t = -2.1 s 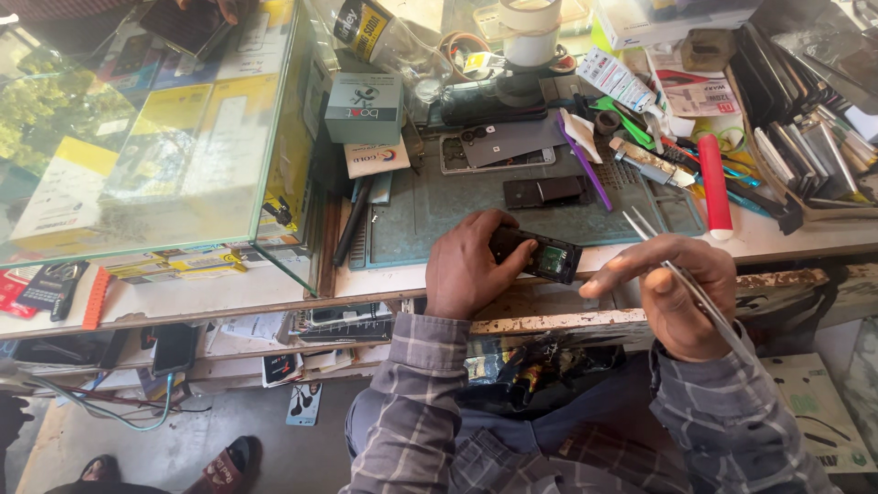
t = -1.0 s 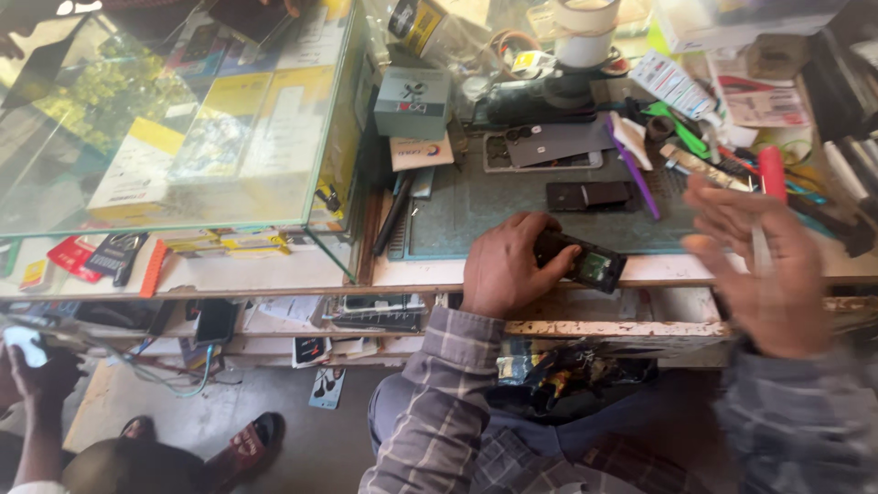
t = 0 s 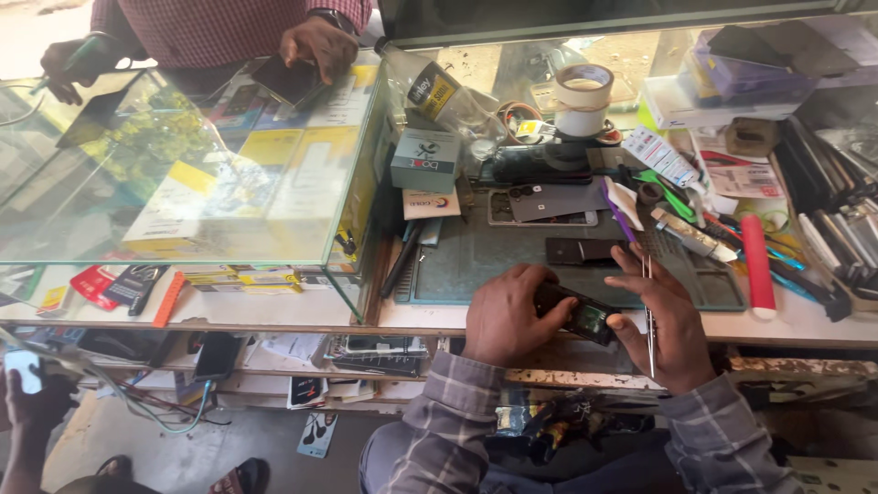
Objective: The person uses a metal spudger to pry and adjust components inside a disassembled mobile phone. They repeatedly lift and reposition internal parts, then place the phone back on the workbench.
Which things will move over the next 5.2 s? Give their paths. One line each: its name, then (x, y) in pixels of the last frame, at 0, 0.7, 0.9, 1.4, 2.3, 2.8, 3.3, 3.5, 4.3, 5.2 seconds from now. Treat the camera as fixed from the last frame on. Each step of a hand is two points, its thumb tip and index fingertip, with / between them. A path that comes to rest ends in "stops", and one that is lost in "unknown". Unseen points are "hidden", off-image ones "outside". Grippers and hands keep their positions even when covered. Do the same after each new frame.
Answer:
black phone with open back: (576, 314) (579, 313) (576, 311) (576, 310) (576, 301) (579, 296) (575, 300) (573, 298) (581, 294) (584, 298)
metal tweezers: (649, 316) (648, 325) (625, 332) (626, 331) (628, 323) stops
left hand: (571, 303)/(550, 285) (572, 305)/(548, 287) (568, 294)/(547, 280) (570, 296)/(545, 286) (576, 303)/(547, 279) (576, 291)/(548, 263) (406, 333)/(389, 322) (386, 363)/(375, 345) (588, 307)/(562, 258) (587, 309)/(558, 274)
right hand: (607, 317)/(612, 281) (593, 335)/(604, 286) (580, 351)/(591, 288) (585, 344)/(588, 287) (585, 332)/(591, 278) (591, 329)/(596, 274) (589, 329)/(593, 278) (588, 329)/(592, 277) (593, 326)/(593, 284) (591, 323)/(591, 289)

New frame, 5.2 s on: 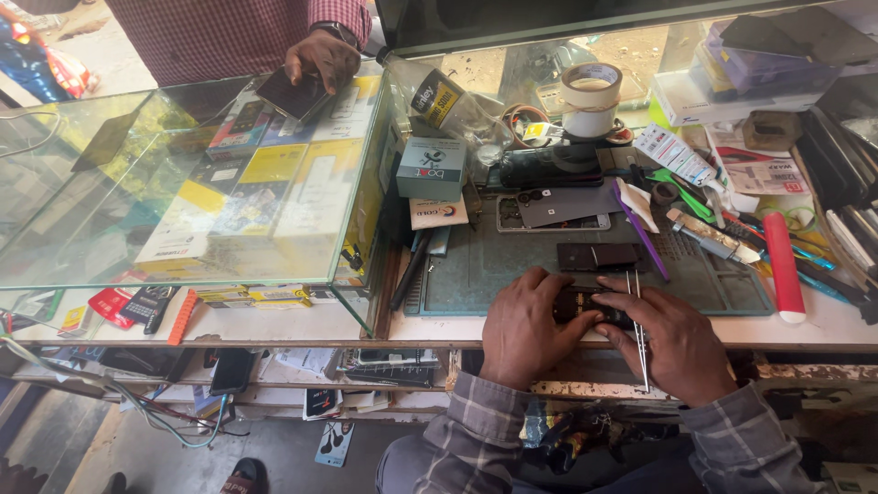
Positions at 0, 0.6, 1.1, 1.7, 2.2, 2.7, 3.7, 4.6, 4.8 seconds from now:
right hand: (601, 331)/(600, 296) (599, 331)/(599, 296) (597, 325)/(605, 287) (792, 228)/(836, 164) (736, 265)/(780, 205) outside (763, 255)/(834, 201) (599, 314)/(603, 308) (594, 313)/(598, 303)

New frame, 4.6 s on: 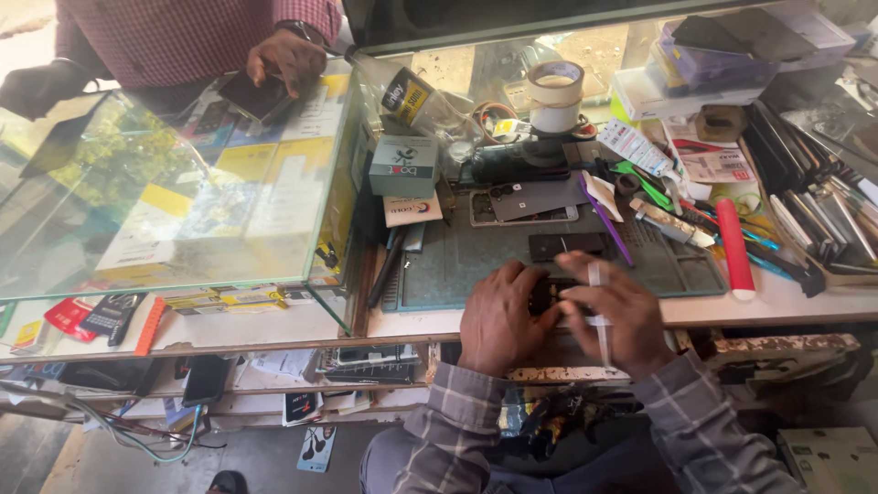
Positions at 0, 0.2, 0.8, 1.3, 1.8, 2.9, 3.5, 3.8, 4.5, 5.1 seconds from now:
black phone with open back: (560, 295) (556, 297) (558, 289) (566, 293) (568, 295) (545, 277) (528, 257) (531, 253) stops
metal tweezers: (599, 316) (602, 315) (620, 310) (648, 307) (650, 295) (667, 263) (649, 272) (615, 296) (601, 310) (605, 306)
left hand: (560, 307)/(544, 273) (560, 307)/(542, 273) (552, 291)/(538, 271) (552, 292)/(539, 273) (577, 322)/(547, 262) (552, 277)/(548, 238) (539, 265)/(534, 246) (538, 259)/(542, 258) (539, 259)/(544, 239) (540, 259)/(544, 240)
right hand: (569, 300)/(573, 294) (564, 300)/(568, 290) (597, 286)/(586, 273) (617, 277)/(621, 255) (621, 277)/(634, 240) (654, 272)/(661, 262) (636, 274)/(636, 268) (595, 299)/(602, 287) (583, 310)/(582, 298) (585, 305)/(583, 293)

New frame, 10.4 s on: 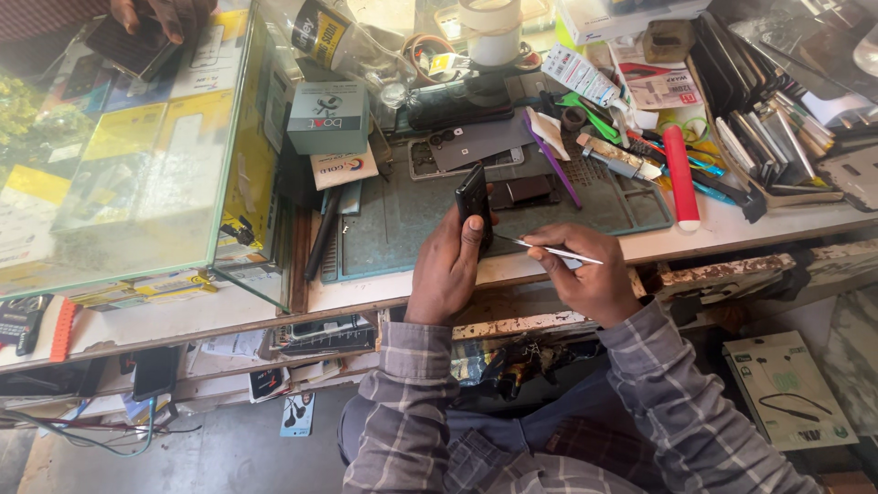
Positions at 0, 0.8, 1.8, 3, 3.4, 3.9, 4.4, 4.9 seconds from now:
black phone with open back: (475, 206) (474, 206) (474, 208) (399, 209) (432, 217) (412, 221) (409, 221) (395, 183)
metal tweezers: (551, 251) (544, 257) (551, 249) (596, 168) (571, 189) (545, 211) (533, 217) (584, 231)
left hand: (478, 213)/(483, 185) (480, 213)/(485, 187) (478, 213)/(483, 188) (357, 201)/(408, 173) (403, 211)/(454, 195) (376, 216)/(432, 191) (371, 216)/(427, 192) (351, 166)/(400, 145)
right hand: (532, 253)/(530, 240) (530, 259)/(529, 246) (535, 251)/(533, 241) (605, 147)/(592, 189) (801, 77)/(738, 163) (553, 210)/(558, 208) (547, 224)/(526, 199) (610, 143)/(634, 158)

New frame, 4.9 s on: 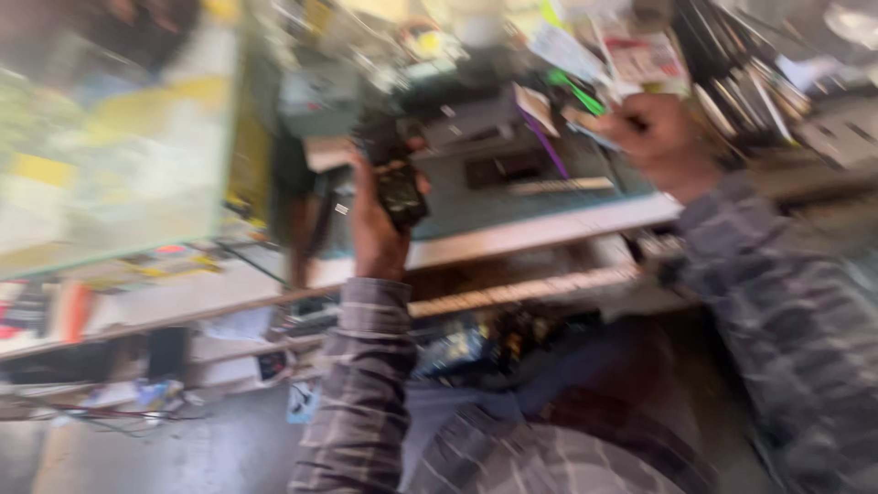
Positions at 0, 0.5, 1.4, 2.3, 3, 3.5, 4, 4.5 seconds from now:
black phone with open back: (392, 174) (372, 144) (441, 214) (440, 216) (442, 219) (439, 217) (439, 224) (397, 176)
left hand: (350, 159)/(396, 138) (328, 118)/(391, 116) (440, 208)/(465, 193) (425, 205)/(462, 193) (419, 209)/(467, 195) (410, 213)/(464, 195) (408, 225)/(459, 201) (336, 184)/(434, 147)
right hand: (599, 128)/(624, 143) (656, 81)/(671, 103) (527, 257)/(560, 259) (528, 254)/(565, 263) (528, 256)/(561, 263) (549, 240)/(582, 257) (538, 253)/(568, 266) (623, 157)/(627, 185)

